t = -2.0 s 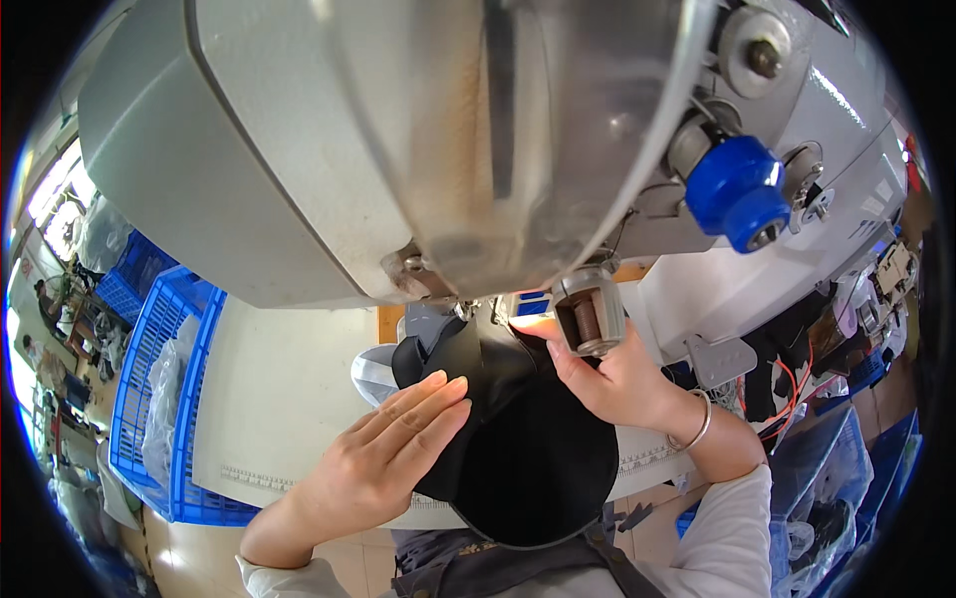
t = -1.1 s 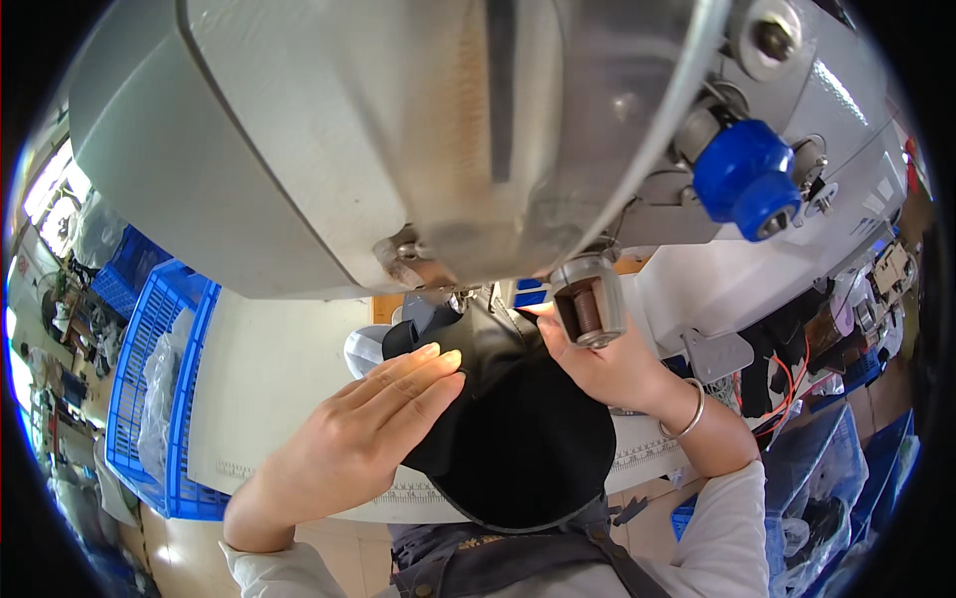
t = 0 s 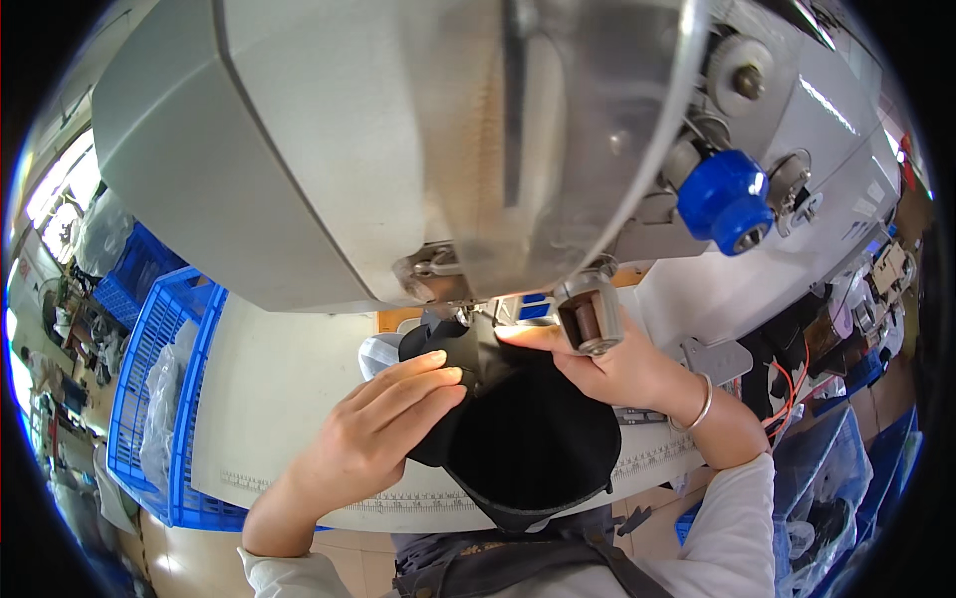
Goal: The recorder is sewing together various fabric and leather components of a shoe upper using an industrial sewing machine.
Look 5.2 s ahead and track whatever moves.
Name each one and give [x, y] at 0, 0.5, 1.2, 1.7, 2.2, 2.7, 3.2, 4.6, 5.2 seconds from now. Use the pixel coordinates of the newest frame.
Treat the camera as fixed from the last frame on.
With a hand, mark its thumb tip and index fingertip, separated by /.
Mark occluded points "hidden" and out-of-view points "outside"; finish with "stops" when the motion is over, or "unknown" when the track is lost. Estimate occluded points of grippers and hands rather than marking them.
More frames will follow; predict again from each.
black shoe upper with white lining: [515, 419] [520, 417] [507, 416] [497, 411] [520, 411] [517, 411] [516, 412] [535, 393] [537, 392]
left hand: [405, 424]/[454, 391] [406, 420]/[455, 386] [405, 400]/[454, 355] [442, 379]/[450, 328] [425, 397]/[455, 355] [414, 398]/[452, 369] [414, 394]/[454, 359] [444, 388]/[461, 354] [461, 370]/[452, 347]
right hand: [550, 349]/[515, 339] [556, 331]/[518, 312] [571, 329]/[535, 313] [514, 399]/[496, 380] [540, 389]/[539, 382] [531, 386]/[528, 378] [531, 382]/[525, 367] [555, 338]/[546, 333] [555, 348]/[546, 340]

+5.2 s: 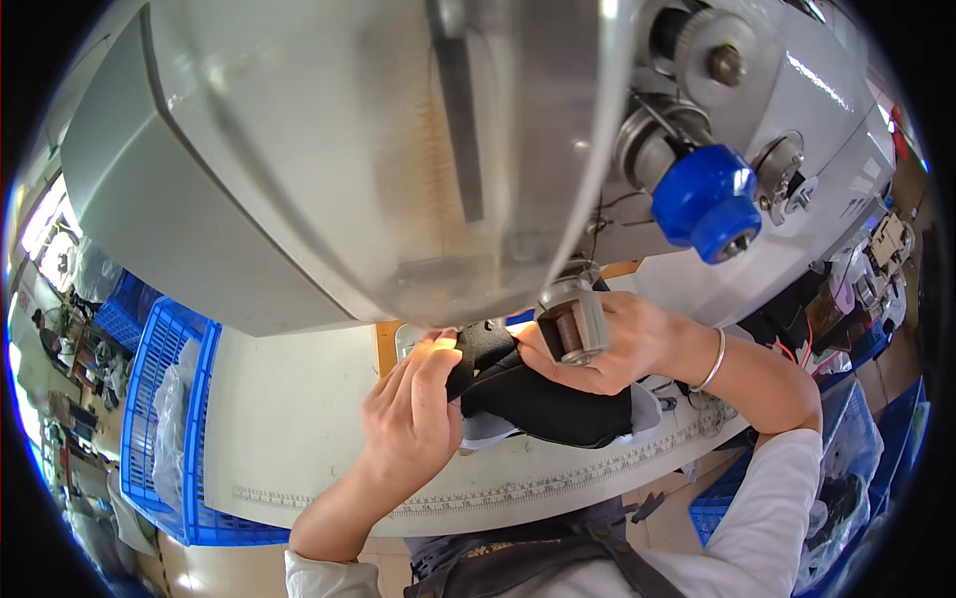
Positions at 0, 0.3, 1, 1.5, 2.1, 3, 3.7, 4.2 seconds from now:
black shoe upper with white lining: [535, 392] [541, 384] [521, 384] [530, 384] [529, 391] [511, 395] [146, 274] [216, 352]
left hand: [458, 374]/[446, 353] [450, 361]/[430, 340] [446, 354]/[434, 330] [461, 376]/[454, 360] [452, 377]/[453, 348] [446, 377]/[432, 335] [196, 354]/[188, 318] [302, 352]/[284, 329]
right hand: [551, 345]/[540, 338] [547, 338]/[539, 328] [503, 367]/[495, 344] [515, 345]/[508, 333] [522, 353]/[511, 334] [514, 362]/[505, 346] [579, 468]/[566, 461] [625, 432]/[621, 421]

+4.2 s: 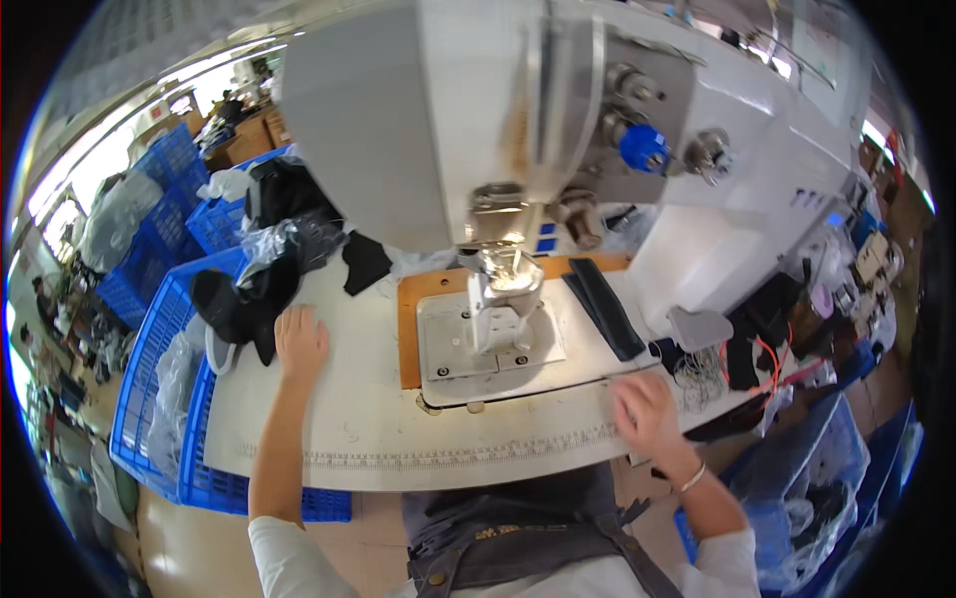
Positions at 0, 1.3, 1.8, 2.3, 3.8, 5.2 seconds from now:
stack of black leather panels: [364, 262] [396, 388] [414, 407] [507, 438] [555, 450] [557, 432]
stack of dark gray fabric strips: [603, 308] [601, 311] [608, 355] [486, 424] [517, 456] [539, 436]
left hand: [320, 324]/[305, 301] [403, 434]/[370, 386] [432, 416]/[409, 394] [493, 453]/[485, 431] [518, 485]/[522, 450] [549, 463]/[547, 438]
right hand: [617, 403]/[615, 391] [595, 323]/[613, 284] [607, 376]/[603, 346] [506, 440]/[506, 401] [556, 450]/[540, 442] [662, 465]/[639, 427]

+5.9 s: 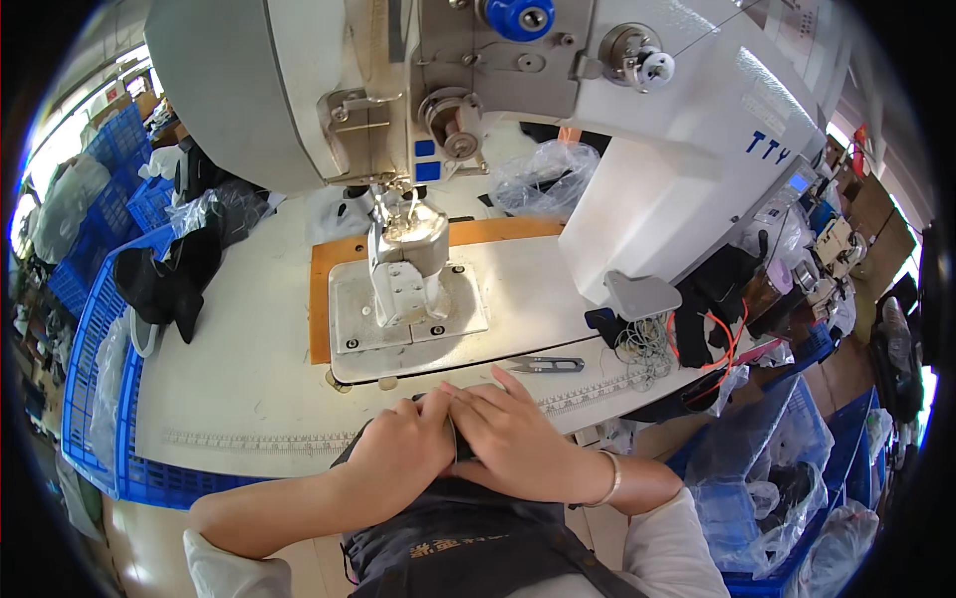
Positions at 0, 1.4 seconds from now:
stack of black leather panels: [426, 434] [560, 198]
stack of dark gray fabric strips: [418, 434] [553, 201]
left hand: [415, 442]/[421, 418] [307, 403]/[309, 393]
right hand: [458, 481]/[453, 406] [531, 253]/[537, 238]

